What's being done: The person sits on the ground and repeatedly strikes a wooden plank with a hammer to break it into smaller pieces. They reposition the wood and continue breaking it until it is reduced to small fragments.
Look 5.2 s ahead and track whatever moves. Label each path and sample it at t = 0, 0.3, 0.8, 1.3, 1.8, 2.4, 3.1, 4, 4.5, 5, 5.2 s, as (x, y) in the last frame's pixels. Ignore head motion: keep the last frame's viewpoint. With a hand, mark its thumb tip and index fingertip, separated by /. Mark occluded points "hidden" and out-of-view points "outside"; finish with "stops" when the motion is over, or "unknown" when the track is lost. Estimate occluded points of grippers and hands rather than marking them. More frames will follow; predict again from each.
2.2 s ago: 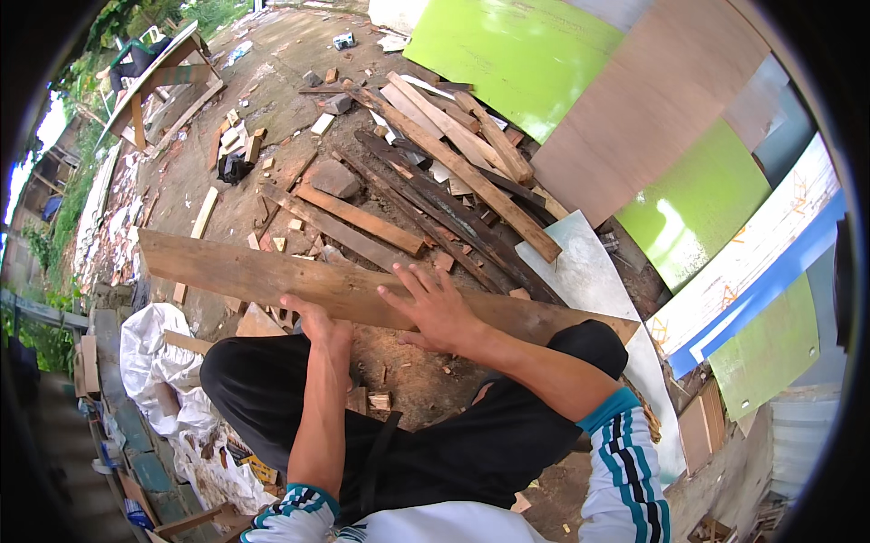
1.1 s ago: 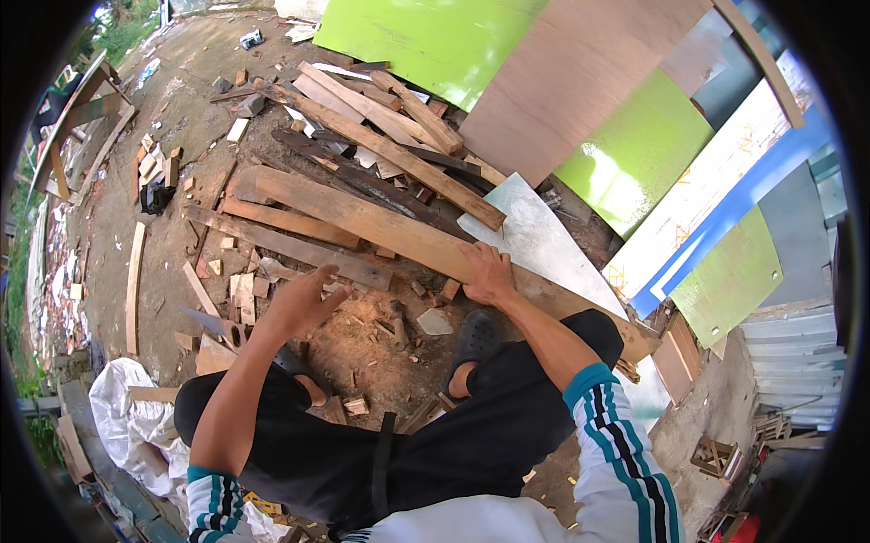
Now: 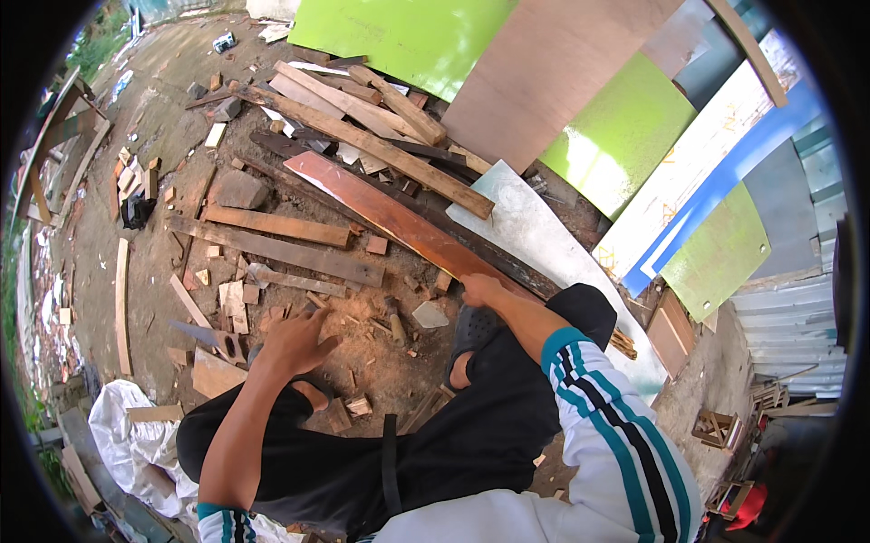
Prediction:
wide plank with one reddish-brown face: (432, 244) (424, 236) (399, 226) stops
long weathered wooden beam: (377, 147) (377, 147) (377, 147) (345, 132) (340, 113) (276, 238) (201, 291) (197, 376) (214, 375) (226, 352) (233, 346)
left hand: (337, 340)/(325, 306) (340, 342)/(329, 311) (350, 346)/(335, 319) (358, 345)/(341, 323) (358, 303)/(339, 275) (159, 300)/(194, 256) (120, 428)/(130, 382) (169, 519)/(152, 467) (156, 472)/(156, 435) (155, 476)/(158, 445) (169, 466)/(175, 445)
right hand: (466, 295)/(466, 285) (463, 288)/(464, 280) (458, 223)/(472, 196) (446, 204)/(457, 180) (473, 166)/(481, 144) (538, 225)/(538, 188) (351, 179)/(328, 126) (239, 286)/(193, 263) (294, 299)/(256, 250) (361, 148)/(361, 174) (296, 203)/(299, 215)

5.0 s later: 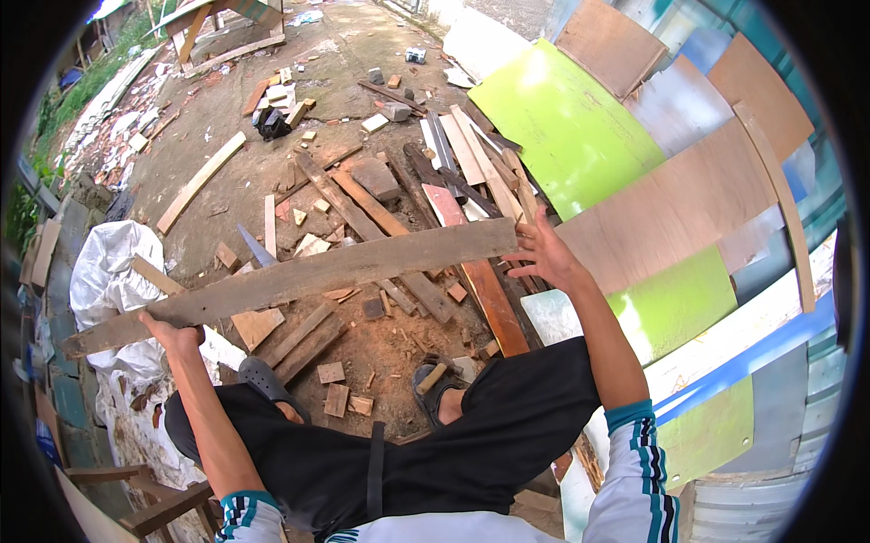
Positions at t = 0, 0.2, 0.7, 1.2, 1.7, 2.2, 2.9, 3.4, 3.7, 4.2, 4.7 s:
long weathered wooden beam: (299, 278) (308, 281) (290, 302) (257, 332) (280, 359) (285, 369) (264, 334) (280, 358) (298, 356) stops
claw hammer with wooden handle: (434, 376) (434, 376) (434, 376) (434, 376) (434, 376) (434, 376) (431, 372) (445, 372) (428, 333) (418, 327) (416, 297)
left hand: (141, 312)/(168, 295) (157, 319)/(177, 310) (177, 366)/(191, 361) (183, 390)/(199, 397) (212, 376)/(197, 384) (340, 349)/(330, 326) (310, 314)/(294, 294) (331, 337)/(320, 319) (341, 339)/(330, 323) (340, 330)/(321, 304) (339, 335)/(320, 308)
right hand: (536, 210)/(514, 226) (496, 212)/(475, 221) (454, 191)/(413, 202) (334, 225)/(342, 227) (365, 278)/(384, 284) (375, 309)/(391, 317) (416, 382)/(426, 386) (428, 371)/(436, 379) (424, 346)/(429, 352) (409, 337)/(414, 349) (402, 304)/(405, 317)

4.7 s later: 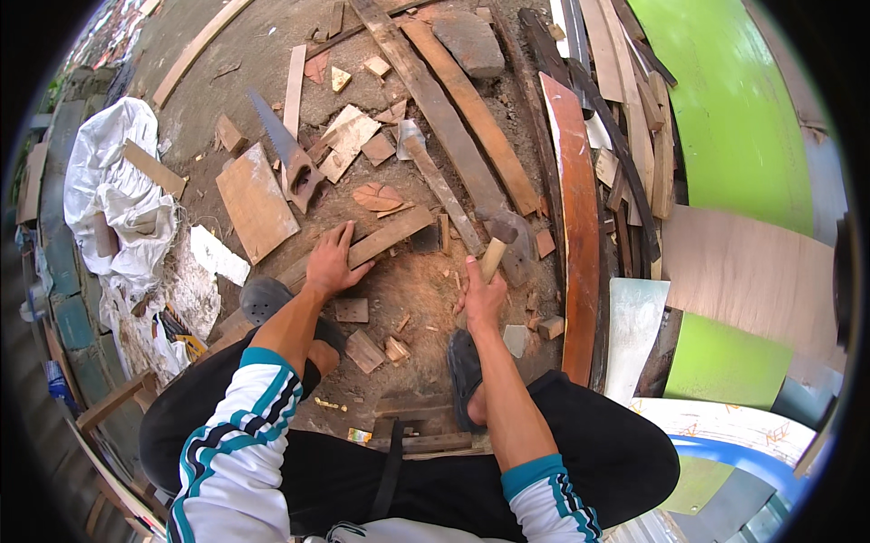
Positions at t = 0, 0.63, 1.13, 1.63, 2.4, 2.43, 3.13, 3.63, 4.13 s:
long weathered wooden beam: (306, 282) (347, 259) (346, 260) (347, 259) (347, 263) (347, 262) (348, 256) stops
claw hammer with wooden handle: (492, 258) (478, 234) (497, 218) (511, 218) (496, 229) (482, 232) (480, 228) (480, 224) (486, 223)
right hand: (469, 259)/(468, 275) (453, 252)/(449, 267) (467, 241)/(465, 250) (469, 239)/(467, 250) (461, 246)/(459, 255) (453, 250)/(452, 260) (443, 251)/(441, 258) (451, 246)/(455, 254) (446, 248)/(445, 253)

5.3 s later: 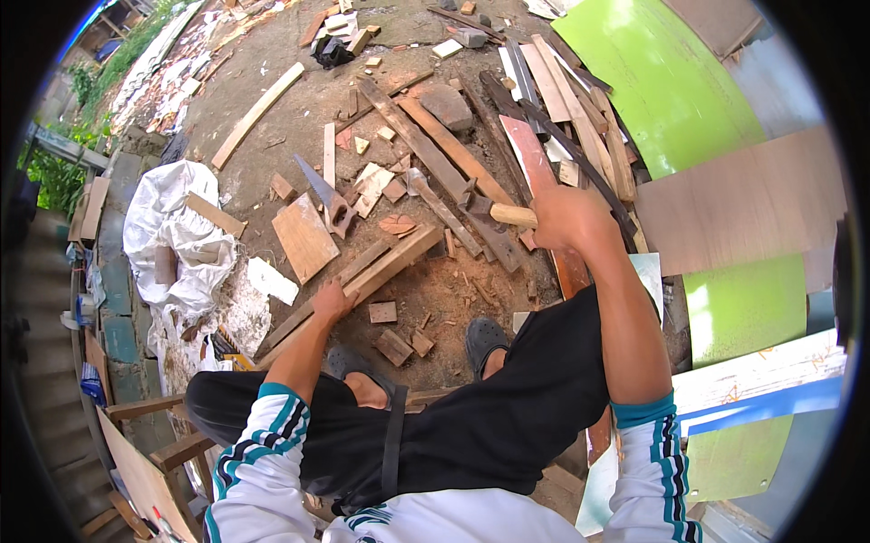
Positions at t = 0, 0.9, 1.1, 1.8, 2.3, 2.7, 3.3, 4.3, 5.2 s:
long weathered wooden beam: (347, 296) (366, 310) (369, 310) (300, 245) (198, 126) (143, 29) (253, 123) (438, 264) (446, 244)
claw hammer with wooden handle: (510, 214) (548, 232) (549, 238) (532, 211) (495, 130) (444, 119) (470, 145) (514, 310) (523, 287)
left hand: (358, 295)/(336, 277) (384, 317)/(363, 297) (383, 324)/(365, 304) (310, 251)/(293, 227) (183, 65)/(217, 89) unknown
right hand: (549, 239)/(551, 228) (568, 260)/(580, 245) (568, 264)/(581, 251) (552, 236)/(568, 222) (493, 160)/(510, 162) (436, 144)/(452, 156) (444, 212)/(451, 156) (512, 335)/(528, 321) (522, 317)/(538, 304)

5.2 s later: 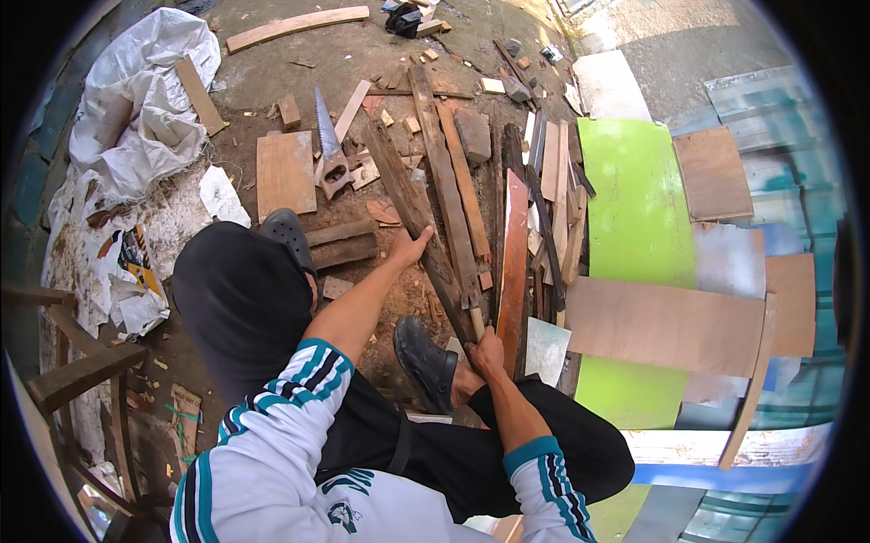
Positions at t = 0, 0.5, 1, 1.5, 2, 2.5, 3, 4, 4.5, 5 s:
long weathered wooden beam: (430, 255) (393, 289) (375, 290) (392, 297) (380, 300) (393, 309) (390, 308) (380, 291) stops
claw hammer with wooden handle: (477, 320) (530, 286) (412, 314) (415, 327) (410, 341) (457, 307) (424, 315) (416, 317) (418, 260) (394, 258)
left hand: (431, 228)/(416, 233) (381, 255)/(361, 263) (376, 275)/(359, 286) (395, 283)/(374, 283) (385, 305)/(363, 307) (377, 281)/(362, 255) (366, 281)/(366, 260) (346, 308)/(337, 284) (311, 274)/(281, 223) (319, 273)/(287, 225)
right hand: (468, 345)/(484, 338) (520, 306)/(532, 306) (401, 339)/(419, 328) (404, 349)/(421, 347) (407, 360)/(422, 359) (456, 332)/(467, 338) (424, 336)/(431, 337) (421, 329)/(424, 334) (421, 276)/(428, 264) (399, 258)/(414, 243)

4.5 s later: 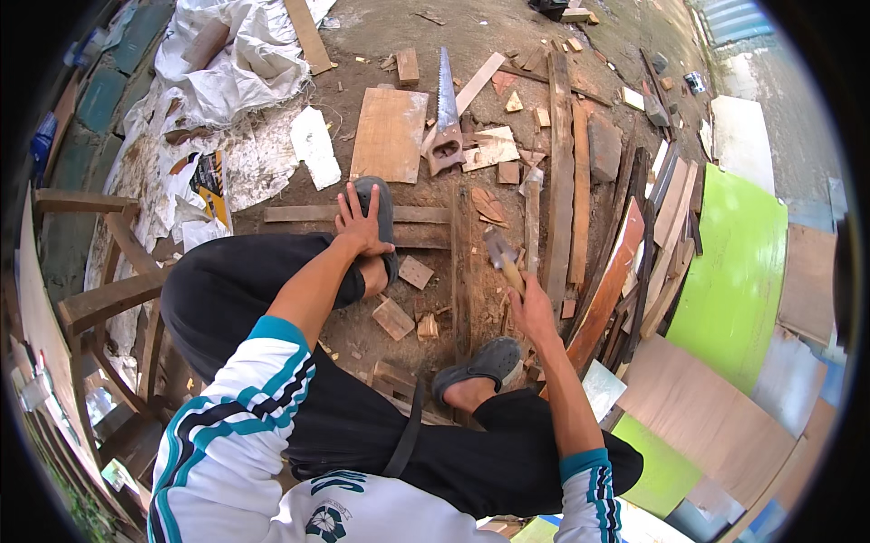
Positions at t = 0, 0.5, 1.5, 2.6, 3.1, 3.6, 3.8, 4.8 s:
claw hammer with wooden handle: (511, 273) (487, 261) (502, 236) (561, 319) (560, 384) (535, 361) (523, 345) (508, 192)
small rectangular wooden block: (393, 319) (393, 319) (393, 319) (393, 319) (397, 335) (466, 219) (469, 219) (458, 207)
left hand: (393, 250)/(375, 186) (402, 250)/(381, 189) (403, 249)/(381, 190) (393, 318)/(410, 291) (378, 332)/(399, 312) (455, 235)/(461, 201) (458, 231)/(461, 198) (457, 206)/(444, 193)
right hand: (508, 292)/(520, 280) (491, 264)/(513, 253) (505, 245)/(526, 233) (562, 327)/(591, 318) (562, 394)/(580, 405) (541, 400)/(537, 388) (536, 375)/(530, 365) (500, 170)/(499, 186)

